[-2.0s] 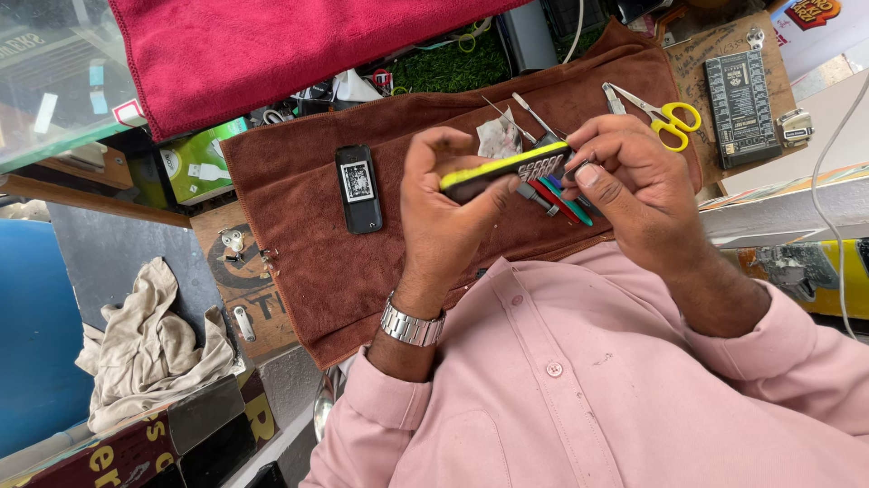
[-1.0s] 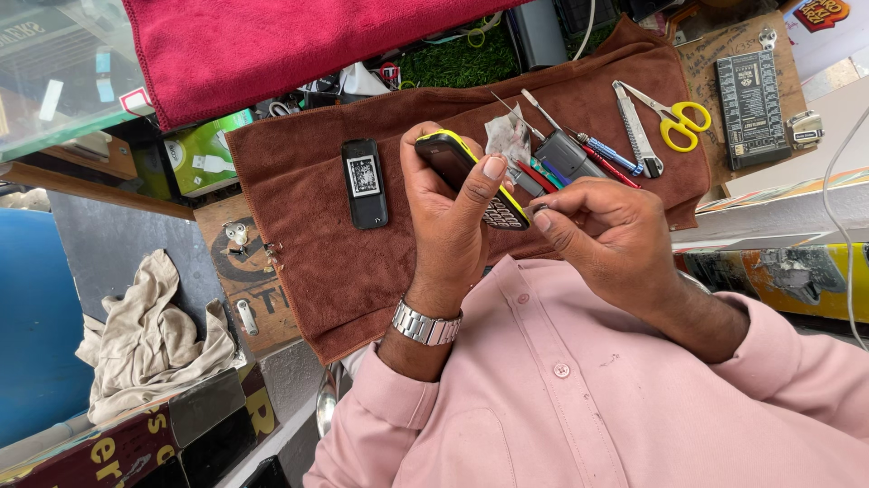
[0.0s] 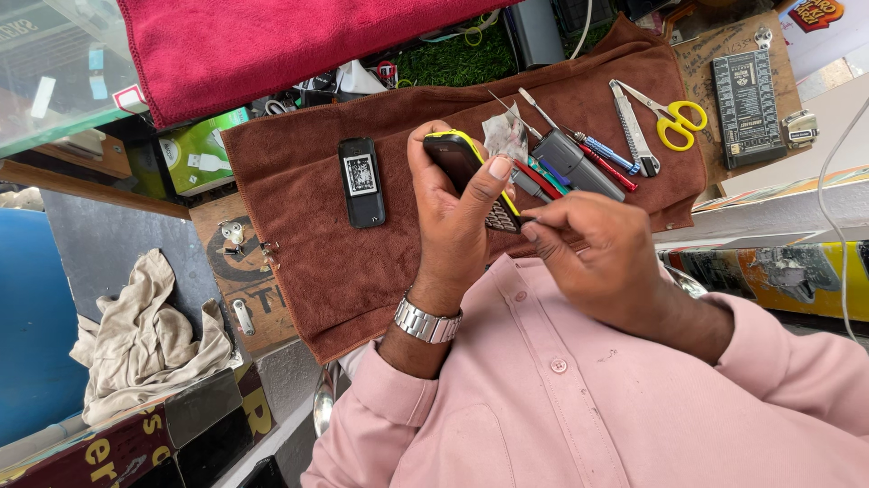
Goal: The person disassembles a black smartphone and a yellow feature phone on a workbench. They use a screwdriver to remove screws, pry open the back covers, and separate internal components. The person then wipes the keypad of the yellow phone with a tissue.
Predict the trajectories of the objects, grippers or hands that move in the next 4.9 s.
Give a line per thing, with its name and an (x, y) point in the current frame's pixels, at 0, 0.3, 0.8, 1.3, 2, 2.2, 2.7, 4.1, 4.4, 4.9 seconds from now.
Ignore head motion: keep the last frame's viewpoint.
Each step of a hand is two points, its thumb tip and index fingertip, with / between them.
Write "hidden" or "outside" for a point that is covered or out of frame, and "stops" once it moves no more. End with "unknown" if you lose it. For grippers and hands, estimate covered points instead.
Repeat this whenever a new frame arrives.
black phone front cover with keypad: (471, 183) (475, 188) (471, 179) (475, 182) (476, 189) (478, 187) (480, 184) (487, 189) (490, 192) (499, 182)
yellow phone housing frame: (485, 167) (489, 176) (482, 165) (490, 163) (493, 179) (495, 173) (497, 165) (504, 171) (506, 180) (515, 172)
small metal pry tool: (525, 220) (523, 225) (526, 208) (525, 210) (518, 223) (520, 219) (525, 205) (522, 208) (523, 212) (549, 187)
left hand: (501, 165)/(458, 130) (502, 168)/(469, 131) (490, 156)/(453, 128) (510, 162)/(464, 130) (500, 171)/(473, 131) (504, 172)/(475, 134) (513, 166)/(473, 131) (518, 179)/(484, 137) (518, 179)/(487, 134) (525, 185)/(489, 132)
right hand: (534, 230)/(537, 221) (531, 235)/(523, 228) (534, 219)/(533, 214) (531, 216)/(538, 211) (529, 226)/(521, 222) (532, 222)/(528, 216) (532, 215)/(535, 206) (529, 217)/(529, 214) (534, 219)/(531, 212) (562, 188)/(559, 178)

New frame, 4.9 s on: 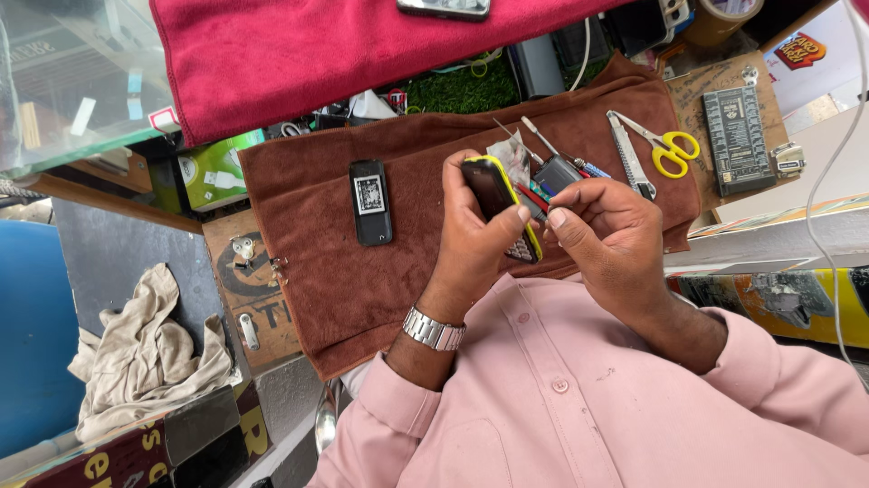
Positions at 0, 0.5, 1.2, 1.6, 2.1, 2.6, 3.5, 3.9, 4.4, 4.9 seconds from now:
black phone front cover with keypad: (498, 207) (527, 221) (527, 224) (507, 210) (496, 200) (475, 218) (424, 199) (448, 200) (463, 203) (465, 204)
yellow phone housing frame: (515, 198) (549, 202) (545, 200) (532, 203) (510, 193) (522, 196) (477, 242) stops
phone circuit board with screen: hidden hidden hidden hidden hidden (482, 216) (424, 199) (448, 200) (463, 203) (465, 204)
small metal pry tool: (546, 213) (568, 192) (557, 206) (559, 177) hidden hidden (526, 195) (526, 220) stops
left hand: (523, 210)/(490, 161) (539, 238)/(516, 183) (540, 239)/(514, 183) (525, 222)/(498, 163) (504, 191)/(483, 146) (465, 190)/(474, 149) (426, 170)/(405, 155) (466, 185)/(414, 148) (487, 195)/(438, 149) (493, 197)/(441, 146)
right hand: (558, 214)/(554, 205) (574, 202)/(572, 177) (566, 212)/(561, 194) (574, 182)/(566, 170) (521, 227)/(514, 186) (542, 207)/(519, 189) (534, 197)/(526, 183) (539, 230)/(534, 216) stops

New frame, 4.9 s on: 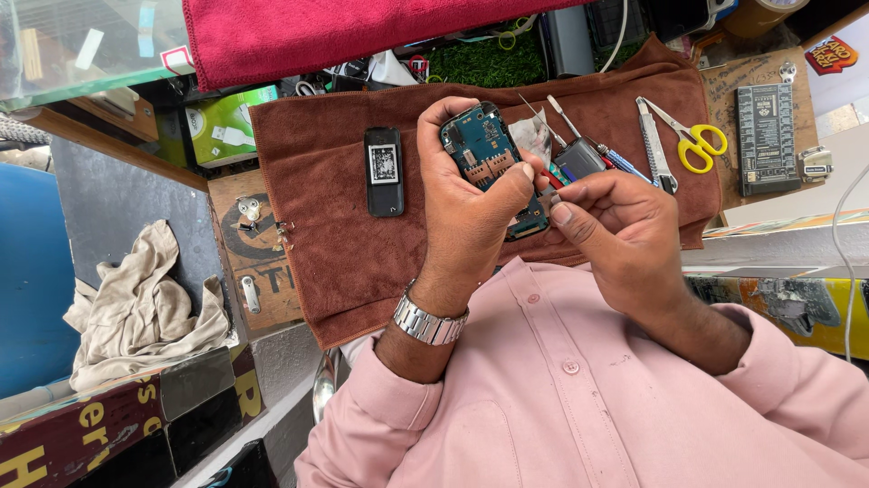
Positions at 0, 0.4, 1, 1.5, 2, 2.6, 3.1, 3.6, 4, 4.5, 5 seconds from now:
black phone front cover with keypad: (494, 171) (503, 175) (501, 174) (531, 186) (531, 187) (534, 199) (534, 202) (534, 202) (532, 191) (521, 184) (523, 199)
phone circuit board with screen: (494, 171) (502, 175) (502, 174) (531, 186) (531, 187) (534, 197) (534, 200) (534, 201) (532, 191) (521, 184) (523, 199)
small metal pry tool: (550, 198) (553, 206) (573, 190) (571, 162) (569, 164) (572, 177) (569, 178) (566, 180) (572, 166) (557, 179) (549, 197)
left hand: (526, 165)/(475, 106) (548, 181)/(489, 100) (540, 176)/(489, 100) (568, 196)/(531, 118) (569, 195)/(532, 115) (571, 209)/(543, 125) (571, 211)/(547, 133) (569, 214)/(546, 134) (543, 180)/(528, 124) (521, 168)/(516, 117) (549, 160)/(530, 130)
right hand: (563, 212)/(561, 197) (573, 208)/(560, 200) (586, 192)/(583, 187) (587, 173)/(585, 153) (587, 173)/(585, 155) (592, 181)/(585, 168) (588, 183)/(584, 172) (585, 184)/(581, 173) (590, 173)/(586, 158) (570, 186)/(566, 172) (565, 199)/(557, 184)

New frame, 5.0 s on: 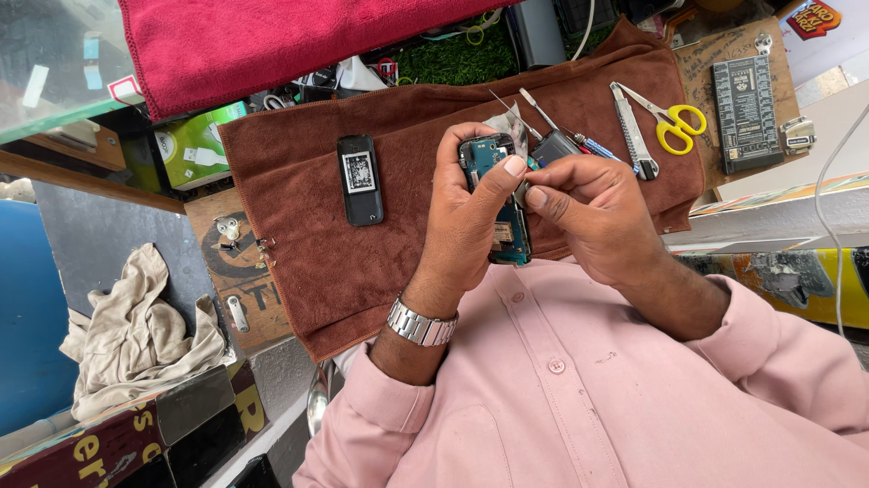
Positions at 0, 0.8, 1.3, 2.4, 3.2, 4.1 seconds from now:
black phone front cover with keypad: (496, 199) (479, 187) (496, 189) (467, 187) (430, 230) (430, 230)
phone circuit board with screen: (496, 199) (479, 187) (478, 191) (508, 175) (468, 161) (424, 170)
small metal pry tool: (523, 194) hidden hidden hidden hidden (474, 212)
left hand: (517, 158)/(497, 128) (485, 155)/(469, 129) (480, 168)/(468, 120) (427, 131)/(478, 133) (437, 140)/(450, 143) (412, 143)/(428, 151)
right hand: (538, 195)/(529, 181) (522, 207)/(504, 191) (518, 207)/(502, 193) (530, 186)/(523, 195) (510, 197)/(500, 185) (490, 247)/(475, 222)

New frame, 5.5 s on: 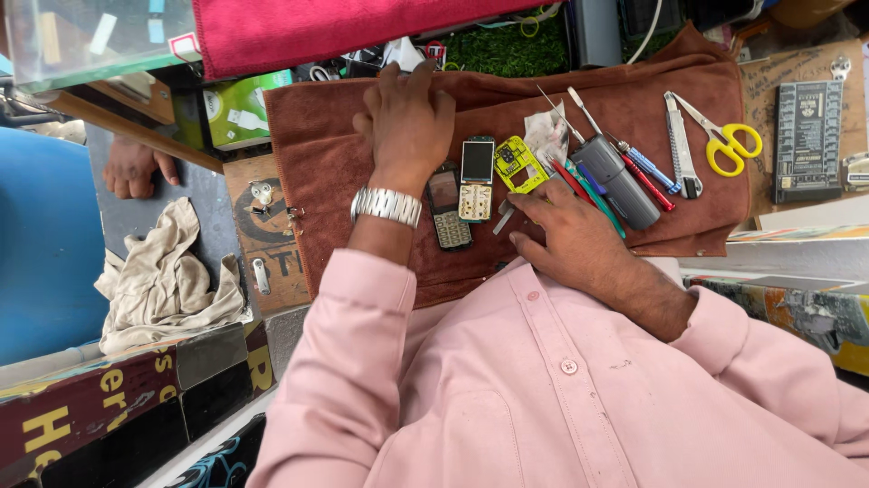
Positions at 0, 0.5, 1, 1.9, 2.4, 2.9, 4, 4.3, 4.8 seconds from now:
phone circuit board with screen: (477, 180) (477, 180) (477, 180) (477, 180) (477, 180) (477, 180) (477, 180) (480, 177) (493, 213)
white tissue: (403, 56) (436, 94) (500, 187) (500, 214) (500, 212) (509, 215) (523, 217) (545, 220) (567, 222)
left hand: (440, 100)/(425, 70) (446, 124)/(433, 104) (502, 201)/(497, 173) (509, 223)/(490, 181) (506, 224)/(485, 182) (511, 227)/(491, 186) (499, 203)/(476, 181) (498, 196)/(460, 160) (520, 230)/(499, 189)
right hand: (517, 242)/(514, 197) (686, 73)/(770, 9) unknown

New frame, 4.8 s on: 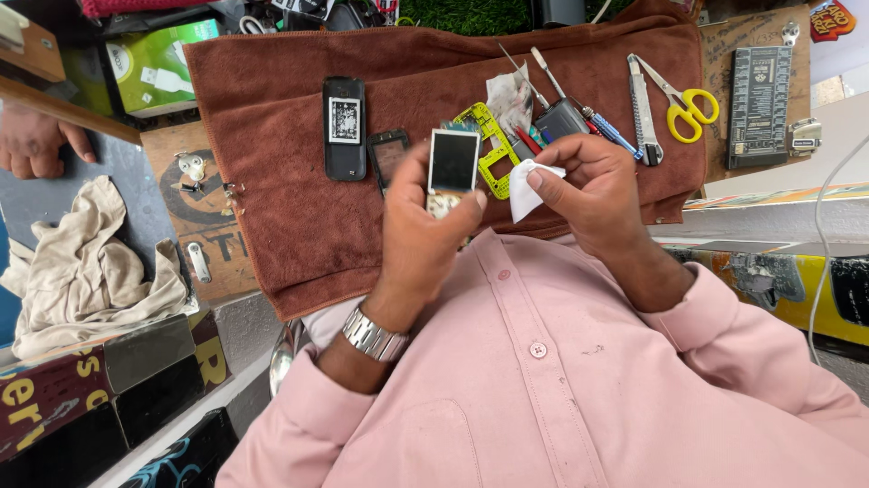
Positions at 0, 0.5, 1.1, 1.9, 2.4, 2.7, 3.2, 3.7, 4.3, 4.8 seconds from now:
phone circuit board with screen: (451, 179) (471, 208) (471, 212) (473, 215) (463, 212) (470, 218) (470, 220) (474, 227) (472, 220) (469, 221)
white tissue: (530, 187) (507, 188) (489, 207) (471, 202) (472, 207) (469, 207) (498, 179) (482, 184) (488, 172) (465, 198)
left hand: (480, 197)/(457, 152) (449, 192)/(486, 176) (443, 193)/(485, 182) (431, 188)/(492, 188) (418, 185)/(481, 182) (433, 189)/(496, 191) (431, 190)/(489, 183) (440, 194)/(498, 193) (428, 191)/(491, 185) (425, 191)/(492, 191)
right hand: (532, 177)/(535, 161) (503, 189)/(507, 175) (499, 216)/(491, 203) (487, 223)/(476, 203) (493, 227)/(472, 213) (487, 224)/(474, 209) (507, 189)/(502, 175) (489, 201)/(482, 187) (489, 197)/(481, 178) (482, 218)/(468, 202)

